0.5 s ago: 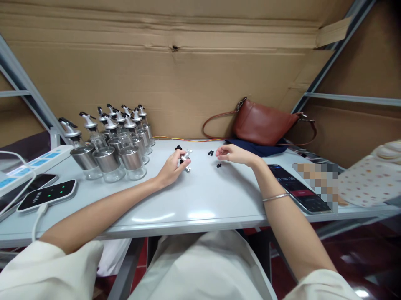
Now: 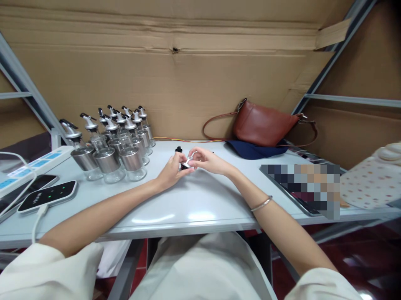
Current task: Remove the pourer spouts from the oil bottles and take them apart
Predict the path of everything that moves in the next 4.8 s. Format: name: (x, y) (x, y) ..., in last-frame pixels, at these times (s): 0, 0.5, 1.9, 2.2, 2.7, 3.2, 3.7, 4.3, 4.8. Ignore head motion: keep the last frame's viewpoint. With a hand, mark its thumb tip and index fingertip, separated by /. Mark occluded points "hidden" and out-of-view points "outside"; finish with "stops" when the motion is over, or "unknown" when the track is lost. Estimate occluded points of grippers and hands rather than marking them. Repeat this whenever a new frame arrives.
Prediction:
silver spout body: (189, 163) (192, 159) (201, 138) (202, 137) (202, 141) (192, 164) (193, 164) (195, 163) (192, 166)
black rubber stopper: (184, 166) (187, 158) (196, 134) (180, 135) (176, 153) stops
left hand: (193, 169)/(185, 162) (186, 160)/(188, 158) (196, 130)/(193, 133) (177, 136)/(182, 135) (172, 151)/(177, 154) (177, 161)/(183, 154) (183, 164)/(188, 162) (184, 165)/(189, 163) (185, 171)/(190, 163)
right hand: (187, 164)/(189, 159) (192, 159)/(197, 165) (202, 136)/(200, 144) (203, 138)/(202, 143) (205, 138)/(206, 144) (200, 165)/(194, 168) (200, 165)/(196, 166) (200, 163)/(196, 164) (200, 166)/(192, 166)

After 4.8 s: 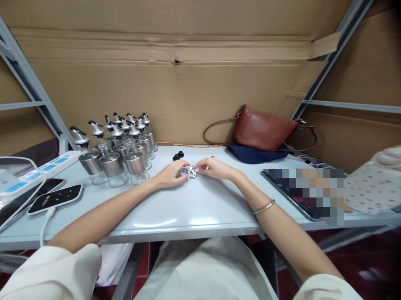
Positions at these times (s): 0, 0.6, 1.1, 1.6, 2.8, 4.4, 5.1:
glass oil bottle with steel sleeve: (91, 163) (91, 163) (107, 175) (131, 193) (137, 165) (208, 203) (208, 215)
spoutless glass bottle with steel sleeve: (113, 165) (113, 165) (113, 165) (113, 165) (99, 163) (94, 163) (94, 163)
silver spout body: (81, 139) hidden hidden (117, 161) (133, 141) (218, 171) (220, 188)
black spout lever cap: (77, 130) hidden hidden (111, 147) (131, 132) (221, 159) (225, 177)
black rubber stopper: (85, 146) hidden hidden (122, 171) (134, 149) hidden hidden
left hand: (187, 175)/(191, 168) (129, 119)/(126, 109) unknown
right hand: (201, 170)/(193, 171) (204, 163)/(196, 164) (203, 163)/(197, 164) (155, 189)/(153, 164) (134, 172)/(137, 151) (207, 173)/(206, 167) (199, 186)/(207, 183)

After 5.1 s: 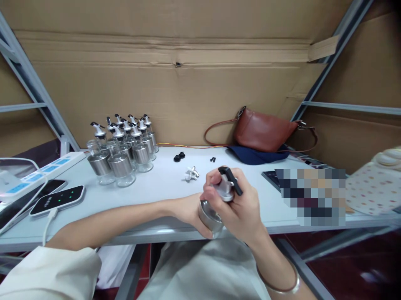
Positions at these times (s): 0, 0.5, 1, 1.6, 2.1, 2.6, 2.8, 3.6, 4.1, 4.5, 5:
glass oil bottle with steel sleeve: (212, 215) (214, 210) (214, 213) (219, 214) (220, 213) (171, 193) (155, 178) (142, 163) stops
silver spout body: (225, 188) (224, 175) (222, 174) (270, 158) (241, 187) (237, 189) (236, 190) (227, 195) (209, 195) (206, 203) (207, 204)
black spout lever cap: (229, 178) (230, 161) (221, 157) (283, 134) (243, 178) (239, 180) (238, 181) (226, 186) (215, 189) (211, 194) (211, 195)
black rubber stopper: hidden (221, 186) (221, 187) (257, 172) (239, 195) (236, 197) (235, 199) (227, 204) (202, 199) (203, 211) (203, 209)
left hand: (217, 239)/(220, 219) (218, 241)/(225, 222) (218, 242)/(226, 225) (222, 250)/(230, 228) (224, 233)/(235, 188) (169, 192)/(172, 178) (152, 171)/(155, 166) (198, 183)/(192, 177) (209, 206)/(200, 204) (221, 225)/(199, 209) (217, 215)/(207, 215)
right hand: (203, 186)/(212, 183) (221, 159)/(218, 175) (221, 154)/(218, 173) (291, 137)/(259, 158) (242, 180)/(235, 185) (238, 181)/(232, 187) (236, 181)/(229, 188) (223, 187)/(216, 190) (212, 191)/(206, 179) (208, 197)/(206, 188) (210, 196)/(203, 191)

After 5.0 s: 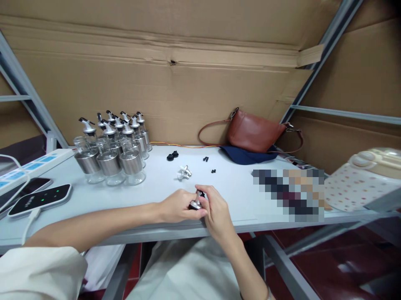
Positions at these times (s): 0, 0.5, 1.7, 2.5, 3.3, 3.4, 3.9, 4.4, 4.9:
silver spout body: (197, 203) (198, 204) (194, 206) (197, 206) (195, 197) (196, 196) stops
black spout lever cap: (200, 193) hidden (200, 201) hidden (213, 160) (212, 160) (207, 159) stops
black rubber stopper: (193, 208) (194, 209) (189, 210) (193, 211) (192, 203) stops
left hand: (206, 213)/(197, 213) (204, 214)/(193, 214) (203, 224)/(193, 217) (205, 220)/(197, 215) (204, 211)/(202, 203) (204, 211)/(202, 203) (205, 211)/(202, 201) (209, 206)/(198, 188) (209, 210)/(201, 204)
right hand: (200, 195)/(193, 190) (204, 194)/(196, 196) (194, 203)/(195, 194) (202, 193)/(199, 203) (211, 158)/(210, 158) (212, 159)/(210, 158) (213, 161)/(205, 159) (215, 161)/(204, 161) (203, 180)/(192, 178)

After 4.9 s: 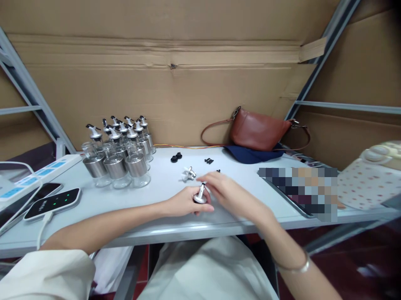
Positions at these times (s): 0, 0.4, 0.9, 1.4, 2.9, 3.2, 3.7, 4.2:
silver spout body: (200, 195) (202, 201) (206, 201) (206, 202) (201, 193) (202, 194) (205, 182) (209, 159)
small black nozzle tip: (204, 184) (206, 187) (209, 191) (212, 196) (221, 169) (220, 171) hidden hidden
black rubber stopper: (198, 202) (196, 203) (199, 208) (199, 208) (199, 200) (198, 200) (199, 177) (204, 158)
left hand: (215, 211)/(207, 206) (216, 213)/(210, 214) (215, 198)/(210, 210) (214, 195)/(208, 204) (210, 186)/(202, 190) (211, 187)/(203, 191) (214, 181)/(202, 176) (209, 167)/(205, 159)
right hand: (207, 181)/(197, 179) (212, 195)/(205, 198) (212, 195)/(213, 210) (213, 193)/(215, 209) (225, 170)/(223, 169) (225, 173)/(221, 171) (213, 162)/(214, 168) (209, 154)/(214, 168)

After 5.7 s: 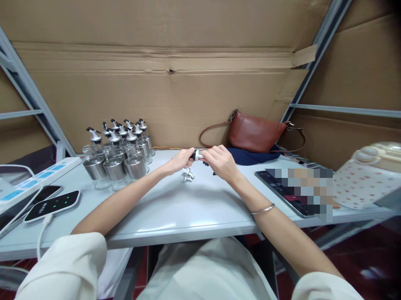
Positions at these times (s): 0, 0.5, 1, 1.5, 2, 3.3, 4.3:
oil bottle with pourer spout: (138, 150) (138, 150) (138, 150) (138, 150) (138, 150) (138, 150) (150, 160)
silver spout body: (198, 155) (201, 152) (206, 153) (201, 153) (199, 162) (195, 181) (195, 181)
black rubber stopper: (193, 156) (197, 151) (200, 151) (184, 152) (180, 160) (178, 163) (178, 163)
left hand: (196, 145)/(189, 158) (197, 148)/(191, 157) (198, 152)/(197, 153) (184, 152)/(184, 152) (177, 160)/(180, 161) (114, 132)/(108, 126) (148, 134)/(151, 133)
right hand: (200, 159)/(201, 158) (203, 150)/(205, 160) (207, 145)/(213, 160) (203, 154)/(202, 157) (202, 161)/(200, 163) (199, 178)/(202, 175) (199, 170)/(203, 170)

